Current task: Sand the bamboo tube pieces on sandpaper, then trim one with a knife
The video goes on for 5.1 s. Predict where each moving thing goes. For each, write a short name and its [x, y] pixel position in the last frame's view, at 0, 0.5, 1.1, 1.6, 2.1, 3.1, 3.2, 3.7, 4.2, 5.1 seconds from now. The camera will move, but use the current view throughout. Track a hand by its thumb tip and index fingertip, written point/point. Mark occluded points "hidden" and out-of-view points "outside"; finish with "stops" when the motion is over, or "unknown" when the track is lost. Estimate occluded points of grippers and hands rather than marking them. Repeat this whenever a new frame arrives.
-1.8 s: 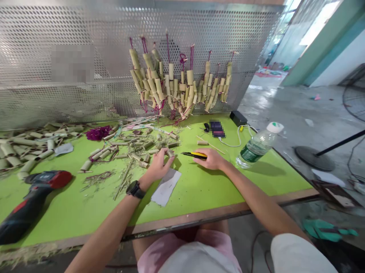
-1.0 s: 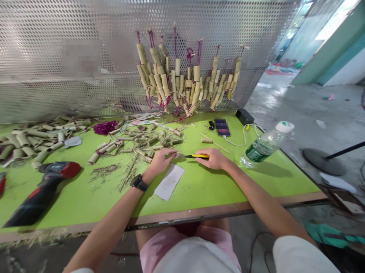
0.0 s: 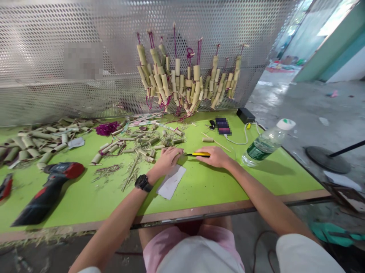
yellow utility knife: [200, 154] [200, 152] [200, 152] [200, 152] [199, 153] [200, 153] [202, 150] [211, 141] stops
short bamboo tube: [182, 155] [181, 153] [180, 154] [179, 156] [179, 154] [179, 155] [178, 153] [190, 160] [197, 159] [188, 162]
white sandpaper sheet: [172, 182] [172, 182] [172, 182] [172, 182] [172, 182] [172, 182] [172, 182] [172, 182] [175, 178] [184, 172]
left hand: [179, 154]/[182, 156] [178, 153]/[181, 154] [177, 153]/[181, 153] [178, 155]/[182, 153] [179, 155]/[181, 154] [180, 156]/[183, 155] [181, 157]/[181, 155] [190, 162]/[191, 156] [179, 176]/[182, 165] [186, 183]/[185, 161]
right hand: [196, 157]/[193, 154] [195, 156]/[192, 148] [196, 155]/[190, 150] [195, 156]/[191, 152] [194, 156]/[189, 152] [196, 157]/[192, 154] [197, 154]/[194, 150] [188, 163]/[181, 156] [199, 158]/[191, 155] [187, 166]/[183, 164]

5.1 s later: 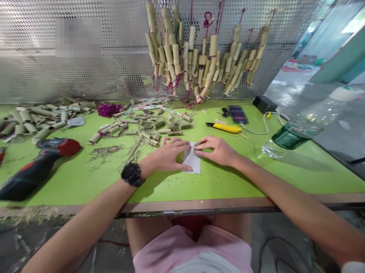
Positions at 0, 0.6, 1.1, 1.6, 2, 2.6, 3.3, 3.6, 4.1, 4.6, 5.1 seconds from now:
short bamboo tube: [197, 149] [195, 155] [200, 146] [200, 151] [201, 152] [207, 140] [203, 147] [203, 149] [204, 152] [205, 144] [202, 147]
left hand: [194, 171]/[193, 148] [196, 169]/[194, 145] [197, 168]/[194, 144] [198, 171]/[194, 145] [198, 172]/[195, 146] [197, 171]/[195, 146] [198, 172]/[194, 146] [197, 171]/[194, 146] [197, 172]/[194, 147] [197, 161]/[195, 149] [196, 150]/[195, 151]
right hand: [196, 153]/[192, 150] [194, 159]/[190, 155] [196, 150]/[193, 144] [197, 153]/[194, 149] [198, 152]/[195, 150] [204, 141]/[199, 138] [200, 148]/[199, 145] [201, 147]/[200, 146] [203, 155]/[200, 150] [207, 149]/[201, 141] [204, 154]/[200, 144]

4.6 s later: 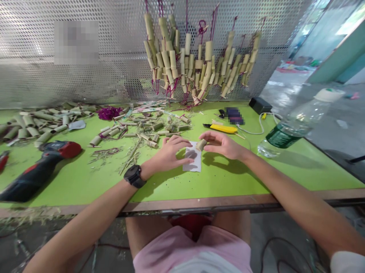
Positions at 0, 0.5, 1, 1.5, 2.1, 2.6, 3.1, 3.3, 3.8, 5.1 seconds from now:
short bamboo tube: [201, 144] [199, 147] [197, 149] [198, 150] [197, 144] [198, 151] [197, 149] [194, 154] [199, 145] [198, 145]
left hand: [194, 161]/[192, 150] [193, 150]/[192, 151] [191, 149]/[191, 152] [195, 154]/[192, 153] [191, 152]/[189, 155] [194, 169]/[192, 147] [195, 170]/[192, 147] [196, 172]/[192, 147] stops
right hand: [203, 149]/[198, 141] [200, 153]/[197, 144] [197, 149]/[195, 144] [199, 150]/[196, 145] [194, 150]/[190, 135] [194, 153]/[189, 148] [193, 153]/[191, 146] [193, 154]/[190, 147] [194, 150]/[192, 143] [193, 150]/[193, 145]

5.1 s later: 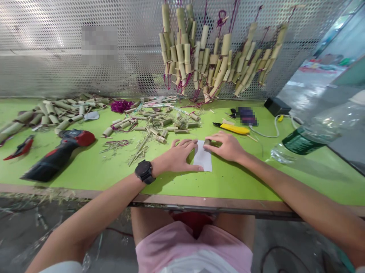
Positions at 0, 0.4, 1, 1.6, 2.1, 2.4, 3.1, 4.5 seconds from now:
short bamboo tube: [207, 144] [206, 145] [205, 148] [203, 156] [211, 143] [207, 149] [208, 147] [203, 158]
left hand: [206, 171]/[201, 146] [206, 171]/[201, 147] [206, 171]/[201, 149] [205, 172]/[197, 155] [203, 170]/[201, 149] [203, 171]/[202, 145] stops
right hand: [202, 149]/[202, 143] [201, 151]/[202, 145] [200, 152]/[201, 146] [202, 156]/[201, 150] [207, 146]/[209, 141] [202, 156]/[202, 149] [202, 153]/[205, 149] [200, 161]/[199, 154]

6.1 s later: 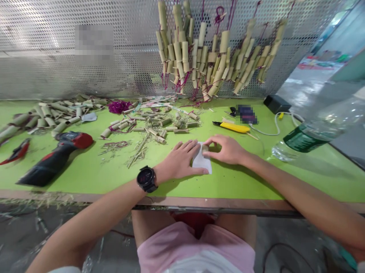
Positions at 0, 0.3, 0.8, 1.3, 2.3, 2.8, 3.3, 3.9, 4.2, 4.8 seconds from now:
short bamboo tube: [205, 149] [206, 150] [204, 156] [203, 161] [201, 161] [204, 155] [207, 145] [198, 163] [203, 153] [199, 162]

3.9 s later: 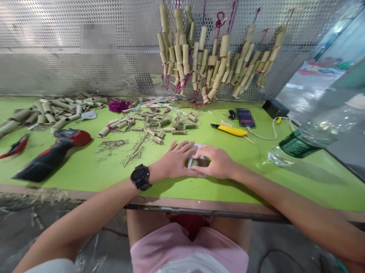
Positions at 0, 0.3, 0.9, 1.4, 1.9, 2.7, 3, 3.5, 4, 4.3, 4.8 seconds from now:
short bamboo tube: [194, 162] [200, 152] [195, 162] [196, 161] [196, 158] [200, 150] [202, 144] [202, 142] [200, 144] stops
left hand: [205, 173]/[198, 145] [205, 171]/[198, 145] [205, 171]/[199, 145] [205, 172]/[198, 145] [205, 170]/[198, 145] [205, 170]/[198, 144] [204, 171]/[198, 144] [199, 148]/[197, 137] [197, 148]/[196, 142] [200, 149]/[200, 141] [200, 151]/[201, 143]
right hand: [195, 161]/[196, 153] [196, 158]/[197, 152] [195, 159]/[197, 153] [195, 160]/[197, 154] [194, 159]/[196, 152] [196, 154]/[198, 149] [198, 151]/[200, 147] [205, 137]/[199, 145] [204, 142]/[199, 144] [200, 144]/[197, 144] [202, 141]/[198, 146]

